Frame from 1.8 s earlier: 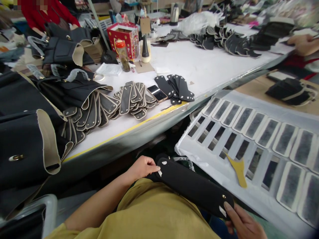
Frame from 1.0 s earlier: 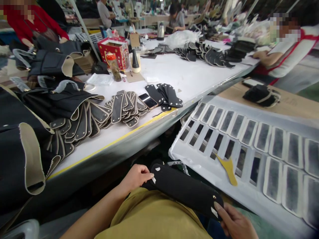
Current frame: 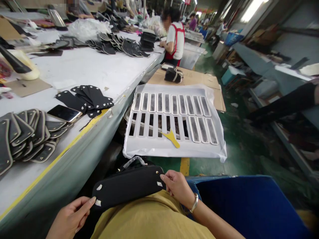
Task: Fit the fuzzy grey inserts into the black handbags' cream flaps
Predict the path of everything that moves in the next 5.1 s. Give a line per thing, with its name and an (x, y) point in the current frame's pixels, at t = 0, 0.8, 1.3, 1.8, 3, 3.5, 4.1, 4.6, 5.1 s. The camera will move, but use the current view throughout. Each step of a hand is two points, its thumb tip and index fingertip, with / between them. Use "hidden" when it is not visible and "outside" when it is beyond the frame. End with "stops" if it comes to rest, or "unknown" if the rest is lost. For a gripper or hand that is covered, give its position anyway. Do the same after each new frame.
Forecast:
black handbag with wrapped handles: (131, 178) (131, 177) (131, 179) (134, 182) (134, 183) (134, 184) (134, 181) (132, 183) (123, 191)
left hand: (96, 198)/(93, 208) (95, 198)/(93, 207) (97, 198)/(90, 211) (155, 193)/(154, 186) (155, 190)/(155, 183) (154, 189)/(155, 183) (156, 188)/(160, 167) (144, 201)/(145, 167) (88, 197)/(89, 205)
right hand: (161, 175)/(165, 183) (161, 175)/(165, 183) (162, 175)/(165, 183) (162, 177)/(169, 182) (164, 178)/(169, 183) (165, 183)/(168, 184) (161, 171)/(167, 175) (158, 185)/(157, 163) (129, 200)/(123, 173)

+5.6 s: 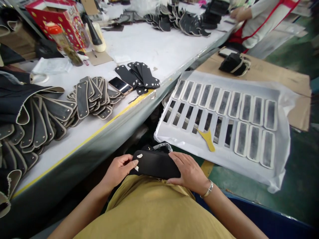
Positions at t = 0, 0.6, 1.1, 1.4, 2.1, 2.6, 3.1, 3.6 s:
black oblong base panel with metal studs: (161, 166) (175, 173) (165, 167) (164, 165) (161, 166) stops
left hand: (138, 161)/(136, 167) (157, 183)/(153, 191) (136, 159)/(134, 166) (135, 159)/(134, 165) (135, 159)/(131, 163) (135, 160)/(129, 161) (130, 161)/(128, 160) (132, 166)/(128, 160)
right hand: (168, 181)/(169, 155) (170, 183)/(172, 157) (171, 180)/(172, 155) (171, 175)/(171, 155) (168, 176)/(169, 155) (144, 178)/(139, 164) (141, 176)/(136, 165) (144, 176)/(136, 168)

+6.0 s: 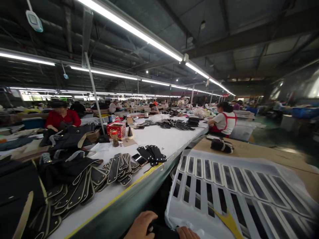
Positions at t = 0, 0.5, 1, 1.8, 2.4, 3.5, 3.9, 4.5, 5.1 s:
black oblong base panel with metal studs: (163, 232) (169, 238) outside outside outside outside outside outside outside

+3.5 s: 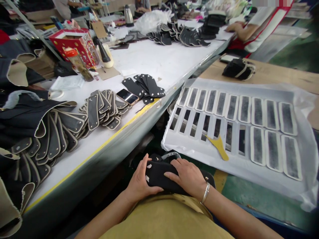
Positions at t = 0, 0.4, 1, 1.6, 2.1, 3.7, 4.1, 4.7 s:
black handbag with wrapped handles: (173, 186) (170, 189) (173, 194) (182, 180) (184, 176) (177, 175) (178, 185) (173, 190)
left hand: (160, 189)/(147, 154) (145, 189)/(145, 161) (158, 189)/(161, 169) (183, 193)/(194, 165) (204, 198)/(218, 170) (174, 173)/(183, 163) (171, 185)/(178, 168) (165, 200)/(166, 175)
right hand: (166, 173)/(172, 168) (166, 169)/(172, 168) (194, 180)/(193, 169) (204, 183)/(200, 173) (219, 192)/(207, 173) unknown

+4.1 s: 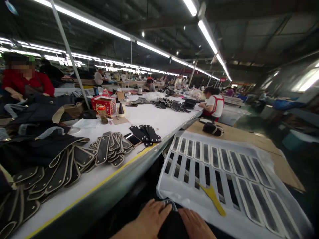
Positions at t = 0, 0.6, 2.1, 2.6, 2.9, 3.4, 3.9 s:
black oblong base panel with metal studs: (172, 224) (170, 223) (162, 215) (174, 221) (172, 219) (172, 231) (172, 227)
black handbag with wrapped handles: (171, 229) (167, 234) hidden (169, 230) (169, 229) outside outside
left hand: (165, 229)/(171, 206) outside/(161, 215) (139, 226)/(148, 205) (157, 233)/(162, 229) (165, 235)/(165, 232) outside/(168, 233) outside/(163, 216)
right hand: (182, 235)/(178, 211) outside/(164, 218) unknown

